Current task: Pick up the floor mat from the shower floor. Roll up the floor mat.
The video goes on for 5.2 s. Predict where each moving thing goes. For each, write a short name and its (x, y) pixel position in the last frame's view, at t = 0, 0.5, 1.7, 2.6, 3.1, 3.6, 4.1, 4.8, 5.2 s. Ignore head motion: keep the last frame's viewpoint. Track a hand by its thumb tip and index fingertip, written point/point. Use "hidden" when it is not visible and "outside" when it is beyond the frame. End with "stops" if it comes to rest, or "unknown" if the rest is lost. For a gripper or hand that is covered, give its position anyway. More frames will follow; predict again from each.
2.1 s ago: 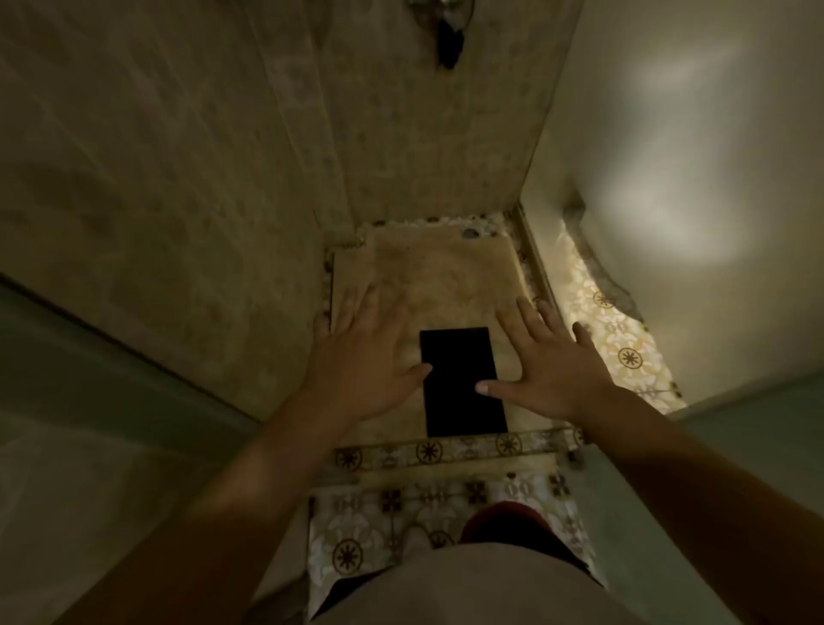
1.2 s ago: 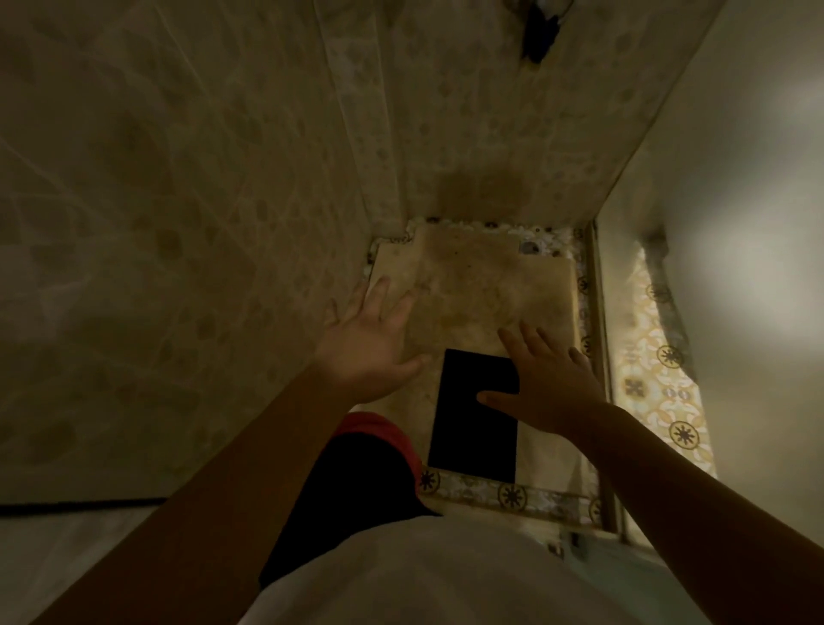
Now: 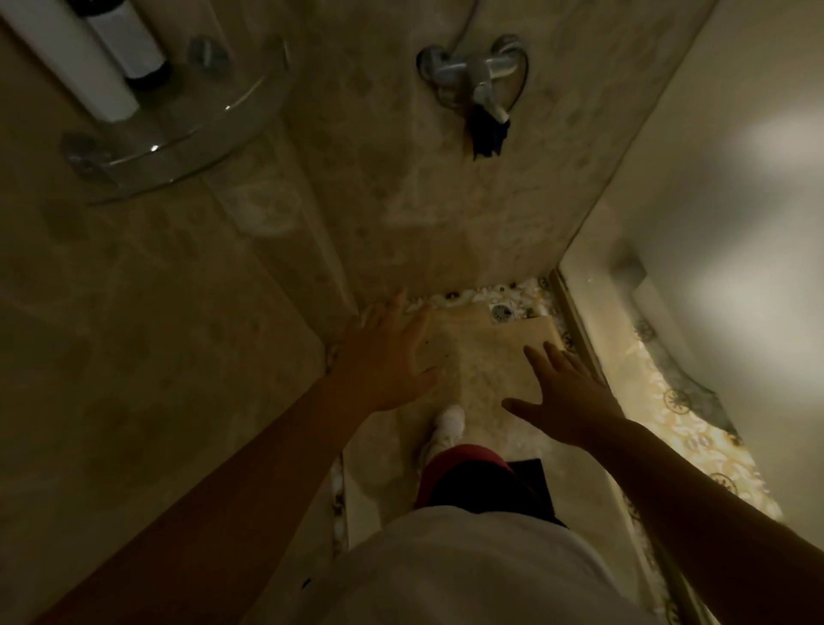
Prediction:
black rubber floor mat: (530, 479) (530, 479) (530, 479) (530, 479) (530, 479) (505, 543) (507, 547) stops
left hand: (446, 365)/(428, 300) (541, 222)/(541, 177) (639, 335)/(705, 373) (597, 437)/(615, 492) (528, 457)/(531, 481) (526, 460)/(522, 468) (532, 466)/(526, 474) (534, 473)/(530, 483) (533, 475)/(528, 483)
right hand: (501, 401)/(528, 341) (548, 272)/(579, 240) (577, 370)/(600, 429) (543, 439)/(537, 486) (494, 458)/(493, 488) (478, 469)/(487, 484) (482, 474)/(484, 487) (483, 485)/(480, 489) (483, 487)/(478, 490)

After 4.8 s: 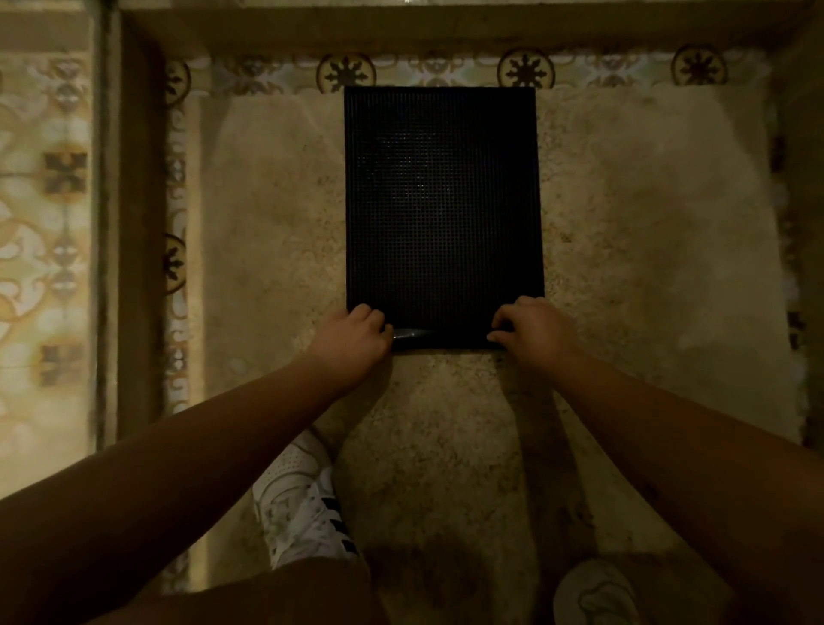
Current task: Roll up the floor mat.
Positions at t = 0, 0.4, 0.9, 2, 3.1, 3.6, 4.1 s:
left hand: (369, 346)/(381, 325) (373, 343)/(386, 325) (381, 348)/(402, 315) (389, 331)/(401, 311) (383, 338)/(398, 309) (393, 333)/(396, 291) (385, 324)/(390, 292)
right hand: (490, 333)/(496, 326) (491, 328)/(501, 323) (507, 350)/(494, 325) (493, 336)/(488, 323) (491, 331)/(495, 317) (492, 311)/(502, 309) (511, 321)/(500, 299)

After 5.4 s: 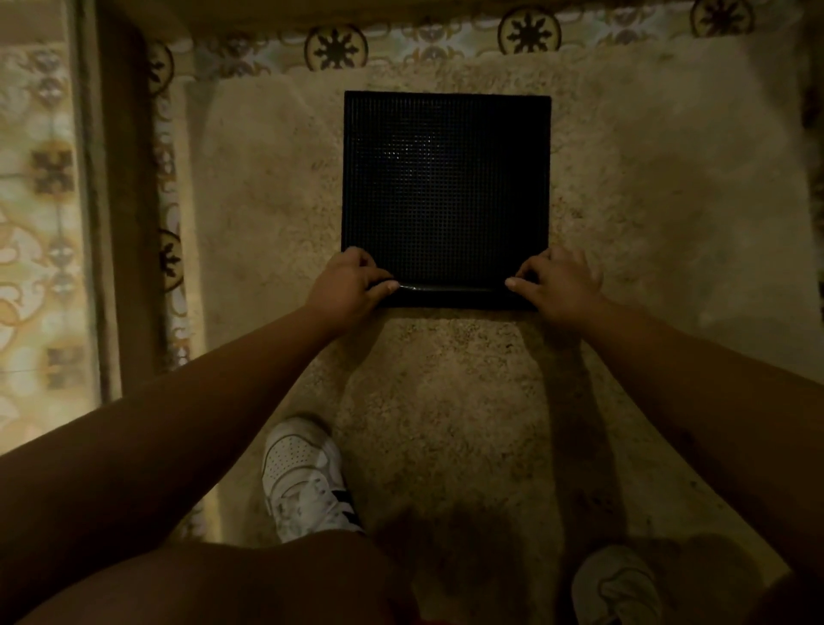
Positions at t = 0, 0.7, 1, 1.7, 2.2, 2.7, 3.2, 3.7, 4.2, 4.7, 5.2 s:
black rubber floor mat: (447, 202) (445, 196) (446, 193) (444, 188) (436, 225) (437, 223) (436, 244) (436, 240) (437, 231) (436, 256) (434, 254)
left hand: (392, 283)/(391, 278) (411, 303)/(407, 257) (414, 290)/(407, 241) (392, 278)/(404, 243) (414, 306)/(401, 275) (414, 295)/(403, 273) (410, 293)/(401, 275) (420, 326)/(428, 266) (418, 293)/(414, 235) (414, 302)/(407, 272) (414, 293)/(410, 265)
right hand: (507, 278)/(516, 283) (520, 246)/(538, 243) (463, 298)/(483, 254) (498, 273)/(478, 248) (480, 309)/(475, 278) (475, 301)/(472, 268) (470, 307)/(464, 282) (472, 302)/(481, 272) (478, 295)/(476, 251) (479, 305)/(481, 276) (479, 315)/(476, 268)

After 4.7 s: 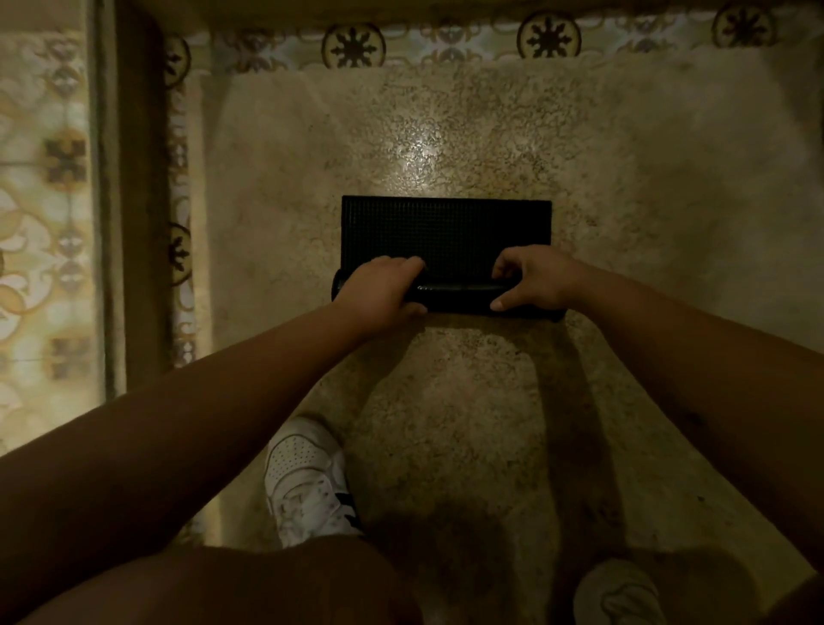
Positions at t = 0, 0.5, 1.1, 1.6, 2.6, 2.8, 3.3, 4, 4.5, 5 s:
black rubber floor mat: (448, 259) (447, 257) (448, 248) (447, 243) (455, 288) (460, 286) (457, 277) (453, 256) (450, 246) (447, 247)
left hand: (424, 305)/(419, 274) (424, 296)/(421, 267) (409, 279)/(427, 241) (408, 278)/(422, 225) (407, 317)/(401, 268) (408, 311)/(403, 264) (407, 297)/(392, 255) (380, 281)/(372, 227) (374, 272)/(364, 216) (368, 272)/(361, 225)
right hand: (490, 310)/(493, 281) (490, 320)/(488, 273) (488, 282)/(489, 229) (517, 282)/(508, 235) (526, 319)/(512, 272) (524, 309)/(518, 263) (527, 317)/(520, 252) (528, 289)/(525, 238) (524, 286)/(537, 223) (523, 273)/(526, 238)

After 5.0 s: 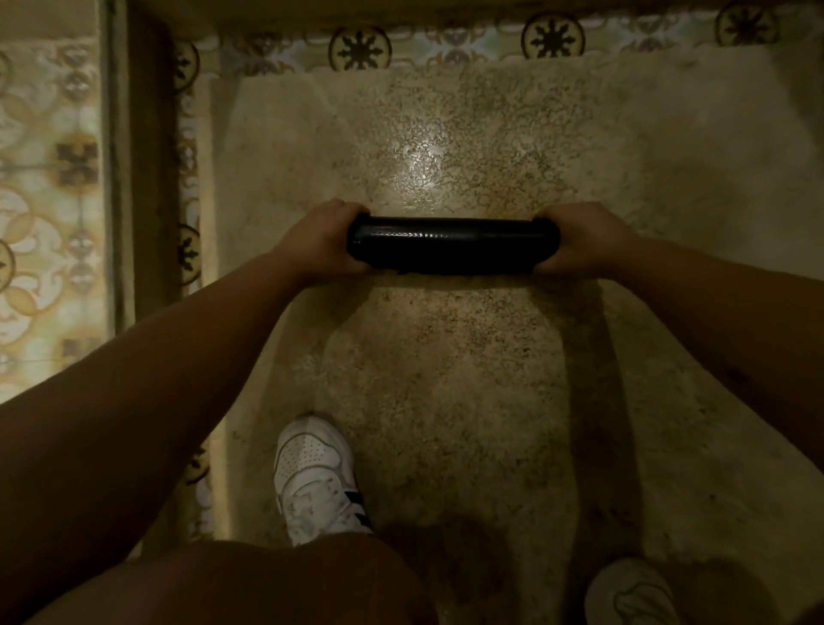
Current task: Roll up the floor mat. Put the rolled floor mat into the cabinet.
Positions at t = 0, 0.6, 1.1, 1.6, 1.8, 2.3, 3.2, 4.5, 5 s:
black rubber floor mat: (455, 245) (422, 241) (418, 231) (406, 151) outside hidden hidden hidden hidden
left hand: (377, 270)/(370, 223) (332, 250)/(320, 227) (317, 229)/(314, 200) (243, 154)/(228, 119) outside unknown
right hand: (531, 270)/(533, 236) (513, 222)/(508, 206) (503, 228)/(507, 197) (555, 109)/(545, 90) outside unknown

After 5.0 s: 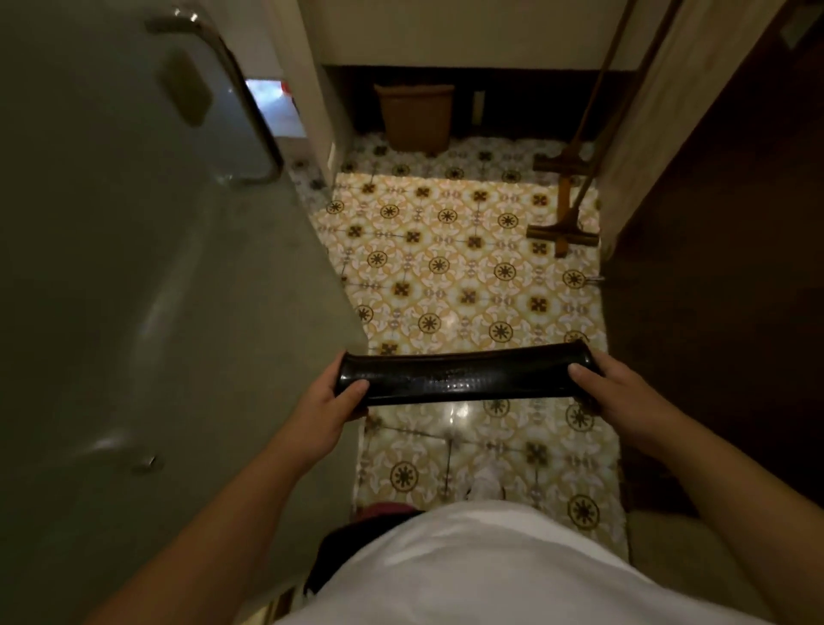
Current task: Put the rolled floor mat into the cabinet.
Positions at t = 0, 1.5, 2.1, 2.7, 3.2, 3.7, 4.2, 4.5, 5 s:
black rubber floor mat: (466, 375) (400, 109) (321, 77) (228, 77) (163, 64) (131, 41) (157, 21) (172, 4) (214, 51)
left hand: (364, 380)/(366, 354) (347, 123)/(330, 128) (285, 109)/(271, 115) (194, 101)/(181, 101) (129, 79)/(116, 93) (88, 57)/(80, 53) (113, 20)/(115, 28) (135, 1)/outside (183, 48)/(186, 48)
right hand: (568, 365)/(558, 344) (446, 84)/(441, 91) (348, 39)/(344, 48) (257, 52)/(255, 56) (188, 40)/(188, 46) (163, 19)/(170, 28) (193, 11)/(196, 16) (211, 7)/(217, 14) (240, 50)/(248, 52)

